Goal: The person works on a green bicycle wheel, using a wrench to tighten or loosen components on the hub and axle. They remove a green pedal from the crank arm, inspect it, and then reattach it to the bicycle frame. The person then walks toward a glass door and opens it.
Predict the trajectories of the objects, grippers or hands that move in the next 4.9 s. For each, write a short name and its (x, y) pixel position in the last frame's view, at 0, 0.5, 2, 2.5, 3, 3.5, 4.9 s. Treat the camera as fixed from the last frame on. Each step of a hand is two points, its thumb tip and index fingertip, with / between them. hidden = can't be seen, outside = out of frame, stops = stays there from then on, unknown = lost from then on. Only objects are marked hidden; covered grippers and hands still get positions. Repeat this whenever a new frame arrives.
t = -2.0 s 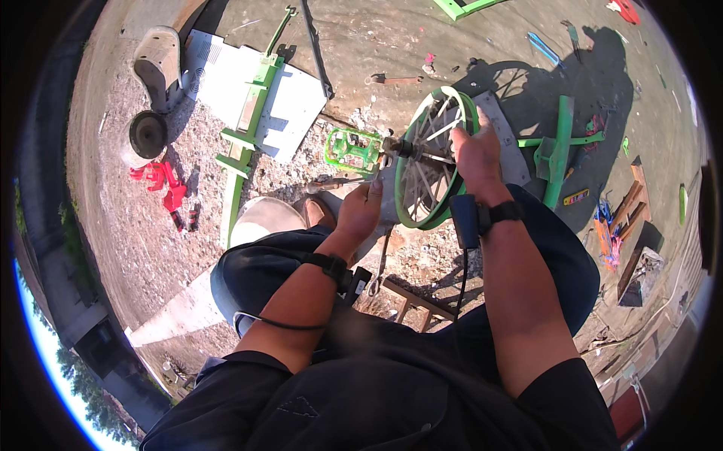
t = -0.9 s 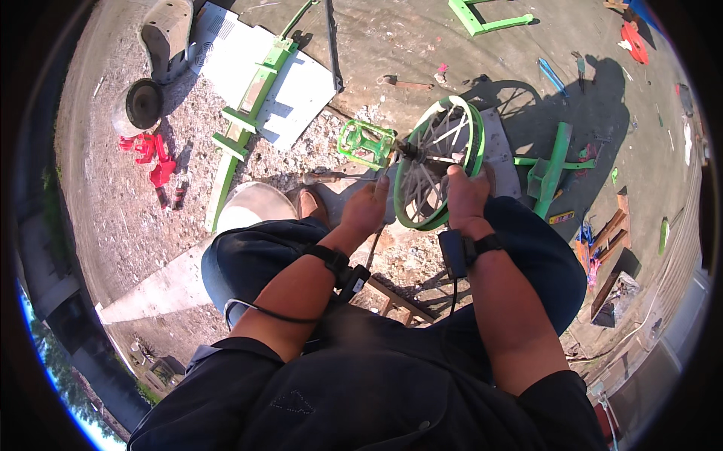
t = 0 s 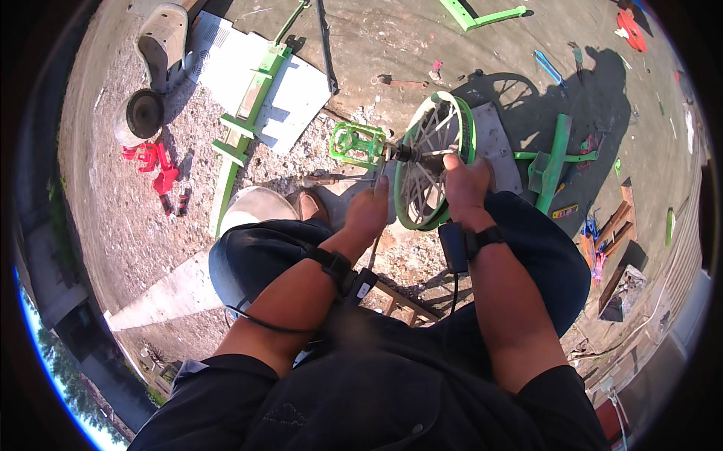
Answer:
metal open-end wrench: (380, 169) (384, 168) (384, 174) (387, 169) (386, 174) (374, 185) (362, 173)
left hand: (381, 178)/(382, 207) (381, 177)/(384, 206) (382, 182)/(377, 203) (385, 179)/(378, 200) (387, 191)/(382, 198) (378, 208)/(380, 213) (342, 188)/(346, 171)
right hand: (446, 154)/(451, 148) (449, 146)/(454, 148) (453, 142)/(483, 139) (445, 162)/(452, 160) (443, 169)/(445, 154) (445, 163)/(446, 150) (435, 162)/(441, 159)

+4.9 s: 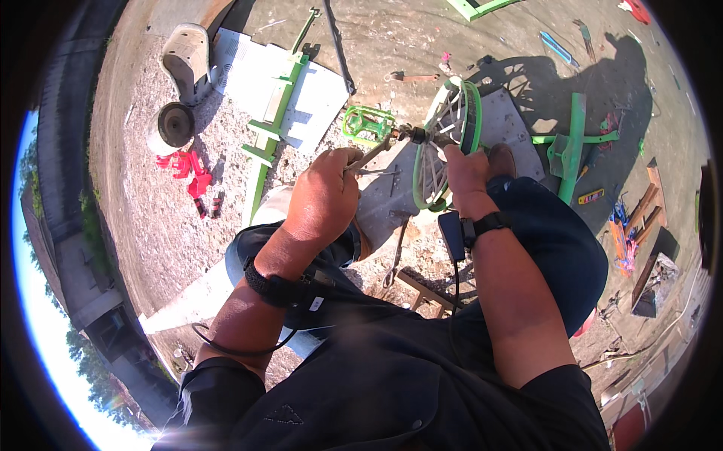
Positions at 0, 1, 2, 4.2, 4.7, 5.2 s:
green spoked bicycle wheel with pedals: (445, 143) (445, 143) (449, 145) (442, 153) (446, 150) (398, 119)
metal open-end wrench: (368, 157) (391, 108) (434, 117) (391, 181) (393, 169) (386, 114)
left hand: (349, 171)/(353, 156) (390, 63)/(392, 61) (430, 118)/(431, 115) (402, 182)/(400, 188) (404, 173)/(403, 182) (395, 132)/(395, 139)
right hand: (447, 148)/(454, 145) (446, 149)/(451, 149) (469, 124)/(471, 128) (419, 143)/(417, 125) (415, 137)/(418, 123) (414, 89)/(416, 80)

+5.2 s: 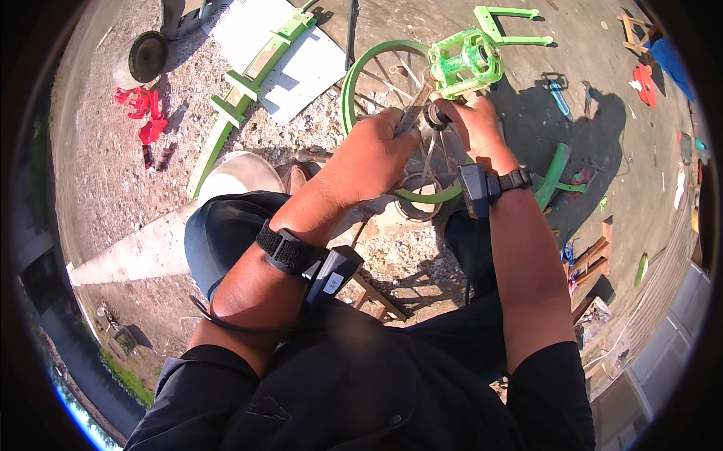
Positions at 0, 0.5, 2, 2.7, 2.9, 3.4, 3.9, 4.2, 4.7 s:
green spoked bicycle wheel with pedals: (407, 118) (406, 131) (379, 178) (374, 179) (374, 179) (370, 184) (375, 183) (379, 171) (379, 167)
metal open-end wrench: (412, 114) (433, 155) (410, 218) (398, 225) (397, 226) (384, 227) (387, 228) (404, 206) (404, 198)
left hand: (419, 137)/(410, 142) (426, 182)/(418, 167) (418, 239)/(418, 247) (403, 238)/(398, 247) (400, 237)/(396, 249) (377, 230)/(378, 252) (380, 233)/(378, 254) (400, 215)/(404, 236) (399, 204)/(403, 226)
right hand: (436, 96)/(438, 86) (479, 144)/(475, 138) (425, 213)/(434, 198) (421, 221)/(429, 206) (421, 218)/(427, 207) (417, 225)/(417, 219) (415, 224)/(419, 218) (431, 202)/(434, 188) (439, 189)/(437, 184)

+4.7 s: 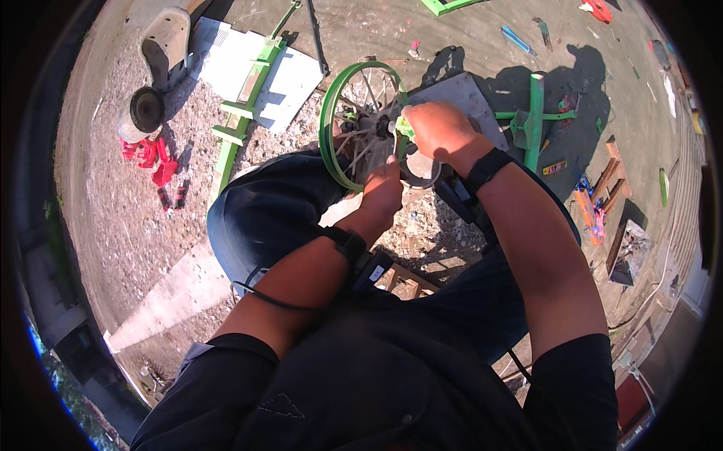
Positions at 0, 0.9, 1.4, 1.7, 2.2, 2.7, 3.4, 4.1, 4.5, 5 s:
green spoked bicycle wheel with pedals: (364, 127) (370, 125) (378, 112) (380, 106) (380, 107) (379, 107) (380, 106) (373, 92) (373, 92) (370, 86)
metal open-end wrench: (395, 150) (407, 151) (423, 154) (434, 140) (429, 130) (441, 115) (484, 73) hidden hidden hidden
left hand: (392, 156)/(403, 177) (402, 158)/(412, 172) (364, 120)/(343, 111) (372, 126)/(353, 125) (369, 131)/(349, 127) (369, 132)/(351, 128) (364, 132)/(343, 123) (349, 107)/(338, 111) (347, 107)/(335, 110) (345, 84)/(342, 92)
right hand: (421, 129)/(419, 127) (428, 152)/(450, 143) (417, 160)/(411, 164) (429, 149)/(424, 153) (430, 143)/(427, 147) (442, 131)/(440, 130) (497, 75)/(489, 67) (455, 76)/(449, 70) (455, 66)/(443, 69) (425, 65)/(412, 57)

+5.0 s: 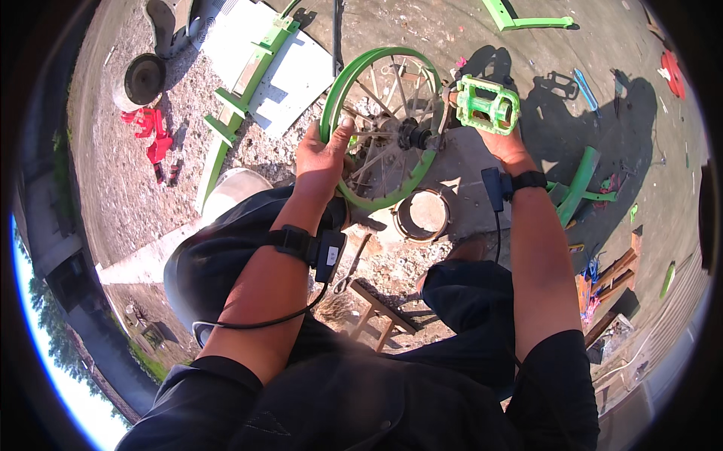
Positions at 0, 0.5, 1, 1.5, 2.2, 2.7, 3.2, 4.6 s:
green spoked bicycle wheel with pedals: (384, 127) (391, 121) (394, 119) (398, 125) (402, 137) stops
metal open-end wrench: hidden (470, 114) (474, 112) (479, 125) (479, 153) (480, 157) (478, 160) (482, 163)
left hand: (350, 122)/(346, 126) (345, 118)/(340, 127) (349, 131)/(349, 142) (352, 144)/(348, 135) (368, 177)/(362, 168) (370, 179)/(365, 174) (351, 157)/(331, 148) (356, 157)/(349, 154)
right hand: (466, 108)/(454, 90) (472, 111)/(472, 116) (474, 114)/(468, 139) (478, 132)/(470, 149) (469, 160)/(465, 173) (474, 164)/(466, 176) (474, 168)/(463, 176) (473, 187)/(472, 182)

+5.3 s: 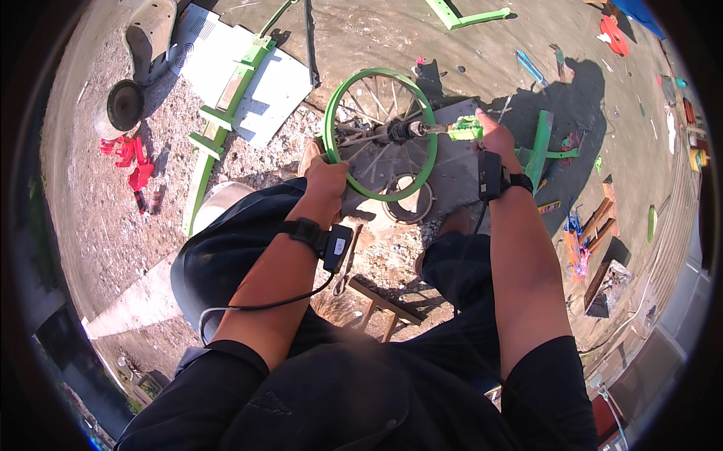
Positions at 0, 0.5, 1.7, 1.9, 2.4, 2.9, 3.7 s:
green spoked bicycle wheel with pedals: (381, 134) (386, 132) (540, 186) (540, 181) (520, 185) (521, 183) (502, 158)
metal open-end wrench: (503, 113) (502, 107) (607, 133) (628, 149) (630, 173) (639, 180) (608, 140)
left hand: (344, 162)/(338, 159) (387, 139)/(374, 137) (374, 164)/(377, 119) (398, 168)/(407, 131) (383, 159)/(381, 139) (386, 175)/(382, 150) (338, 128)/(336, 108)
right hand: (470, 108)/(474, 124) (489, 118)/(488, 126) (578, 162)/(562, 139) (595, 191)/(578, 157) (574, 233)/(570, 180) (579, 256)/(573, 180) (579, 169)/(560, 148)

